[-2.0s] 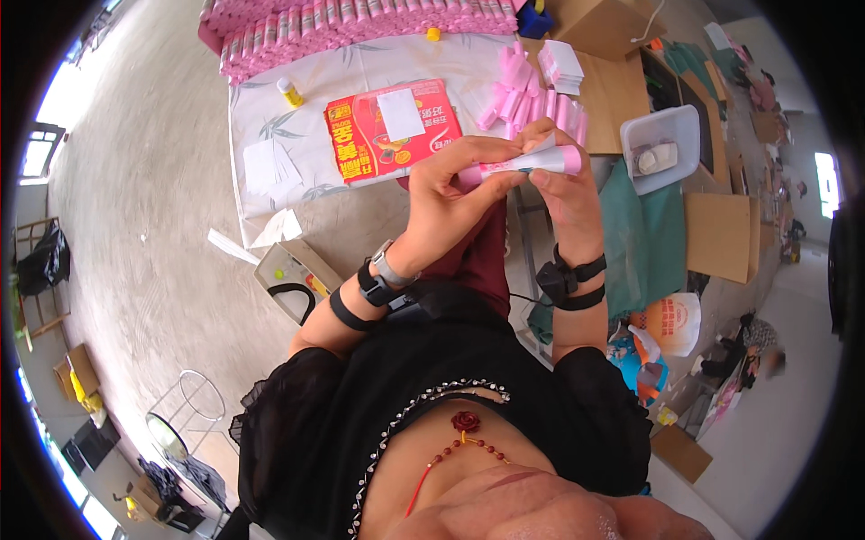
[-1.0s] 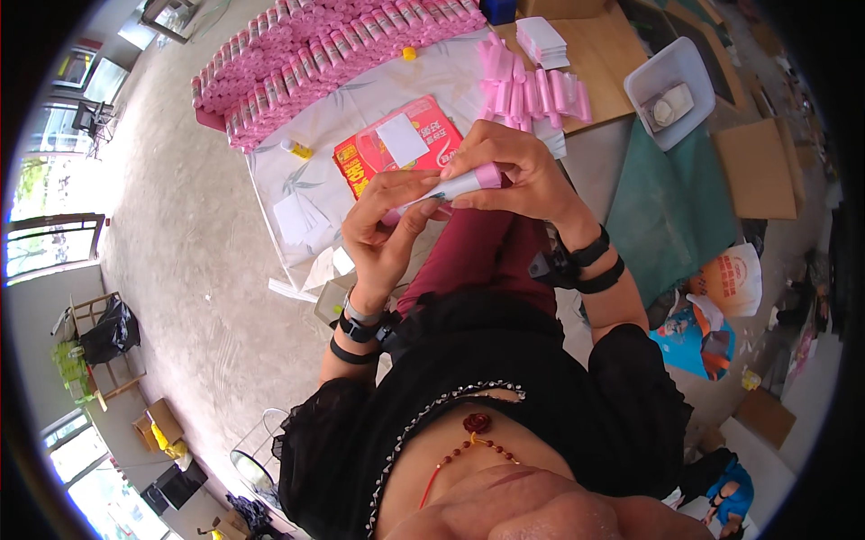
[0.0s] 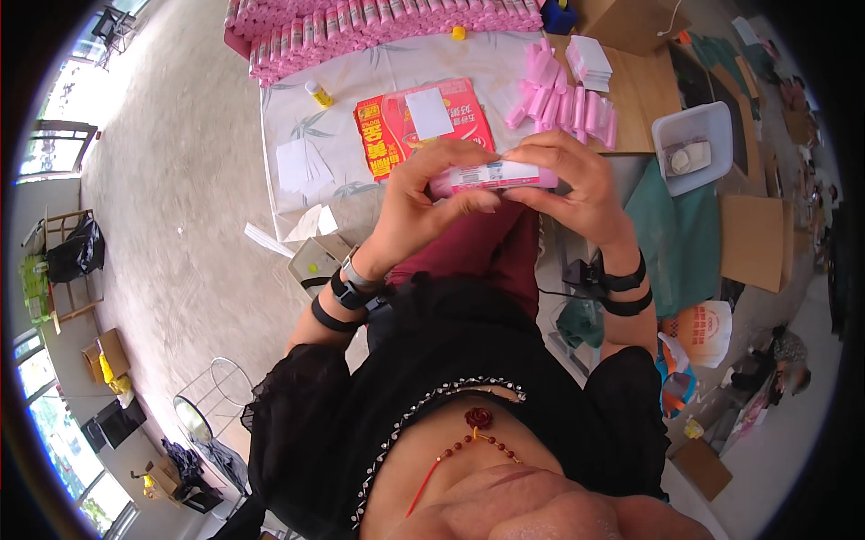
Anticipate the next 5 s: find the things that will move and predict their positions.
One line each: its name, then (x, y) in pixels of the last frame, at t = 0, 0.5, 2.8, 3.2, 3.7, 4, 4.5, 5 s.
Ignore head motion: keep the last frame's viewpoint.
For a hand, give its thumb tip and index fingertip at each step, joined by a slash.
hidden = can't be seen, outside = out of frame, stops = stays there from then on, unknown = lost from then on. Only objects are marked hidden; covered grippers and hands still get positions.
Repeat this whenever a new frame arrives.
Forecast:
pink bag roll with white label: (492, 175) (487, 187) (518, 1) (494, 2) (497, 1) (523, 4) stops
plain pink bag roll: (520, 107) (520, 107) (520, 107) (520, 107) (520, 107) (520, 107) (520, 107) (526, 88)
left hand: (481, 179)/(486, 159) (471, 207)/(471, 173) (448, 154)/(436, 137) (446, 156)/(436, 140) (446, 155)/(439, 141) (457, 149)/(453, 137) (527, 81)/(516, 71) (530, 72)/(514, 65)
right hand: (514, 197)/(512, 157) (511, 206)/(515, 171) (507, 4)/(513, 9) (491, 3)/(506, 9) (496, 5)/(506, 6) (476, 49)/(478, 43) (506, 186)/(505, 171) (536, 189)/(536, 177)

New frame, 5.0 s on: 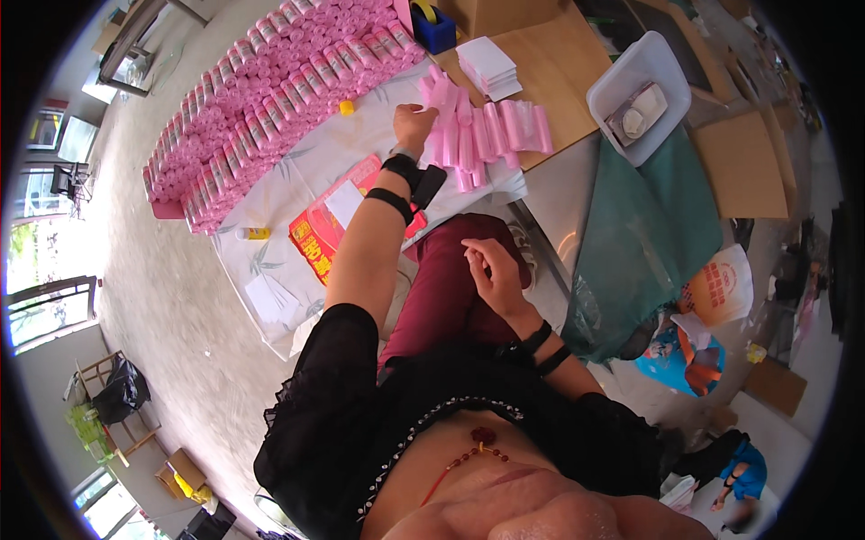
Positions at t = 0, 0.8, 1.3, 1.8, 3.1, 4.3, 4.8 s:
plain pink bag roll: (432, 139) (416, 218) (407, 240) (395, 251) (409, 258) (419, 274) (409, 284)
left hand: (437, 110)/(421, 109) (399, 250)/(407, 222) (392, 247)/(389, 238) (401, 267)/(385, 254) (409, 263)/(400, 255) (412, 276)/(402, 268) (422, 300)/(419, 292)
right hand: (474, 254)/(468, 243) (432, 219)/(420, 203) (422, 232)/(413, 220) (406, 248)/(403, 227) (412, 258)/(418, 245) (428, 287)/(428, 272) (420, 282)/(424, 275)

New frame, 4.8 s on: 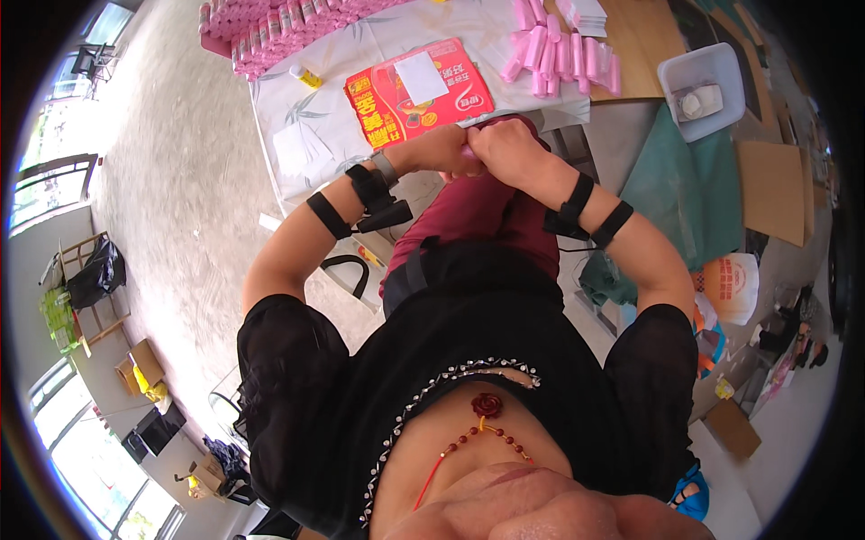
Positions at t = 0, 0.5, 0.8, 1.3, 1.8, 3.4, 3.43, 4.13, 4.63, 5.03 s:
plain pink bag roll: (469, 150) (458, 160) (457, 155) (476, 154) (466, 165) (447, 151) (446, 149) (440, 143) (497, 100) (498, 103)
left hand: (478, 170)/(473, 166) (462, 173)/(457, 168) (463, 166)/(460, 157) (466, 162)/(472, 142) (464, 172)/(456, 164) (442, 165)/(448, 166) (439, 163)/(448, 163) (428, 156)/(457, 159) (378, 106)/(431, 97) (388, 87)/(429, 68)
right hand: (477, 155)/(482, 150) (473, 168)/(478, 162) (473, 166)/(478, 157) (482, 171)/(486, 161) (473, 170)/(476, 161) (478, 168)/(461, 136) (477, 163)/(459, 130) (434, 134)/(428, 126) (497, 71)/(495, 72) (493, 60)/(501, 74)

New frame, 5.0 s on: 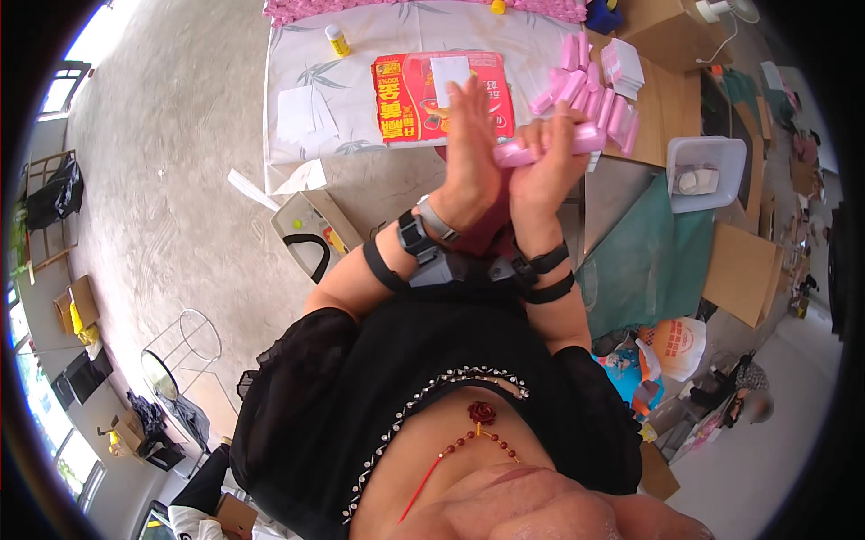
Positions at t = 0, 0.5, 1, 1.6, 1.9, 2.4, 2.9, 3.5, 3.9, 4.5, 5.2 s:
plain pink bag roll: (549, 146) (563, 141) (554, 134) (544, 135) (541, 133) (508, 115) (478, 109) (465, 134) (457, 121) (473, 101) (470, 96)
left hand: (446, 89)/(478, 80) (461, 80)/(498, 80) (522, 139)/(522, 134) (509, 149)/(512, 127) (509, 144)/(510, 124) (485, 135)/(485, 112) (454, 147)/(479, 124) (441, 128)/(465, 107) (436, 131)/(444, 111) (450, 123)/(450, 110) (452, 123)/(450, 107)
right hand: (561, 105)/(561, 120) (580, 103)/(575, 123) (580, 100)/(565, 115) (583, 100)/(571, 114) (591, 102)/(576, 118) (547, 97)/(521, 98) (484, 111)/(474, 112) (476, 125)/(454, 124) (507, 100)/(475, 113) (471, 116)/(474, 97) (464, 113)/(469, 95)

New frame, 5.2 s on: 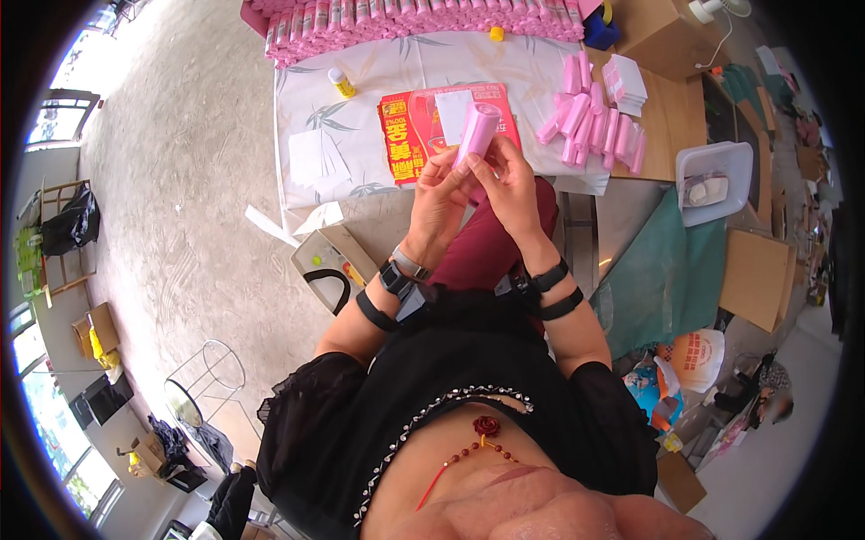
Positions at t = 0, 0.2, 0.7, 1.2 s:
plain pink bag roll: (476, 139) (485, 139) (500, 169) (498, 181)
left hand: (461, 166)/(457, 150) (467, 168)/(459, 152) (492, 159)/(486, 146) (487, 163)/(483, 157)
right hand: (471, 157)/(475, 137) (481, 158)/(477, 139) (497, 186)/(487, 158) (499, 200)/(486, 172)

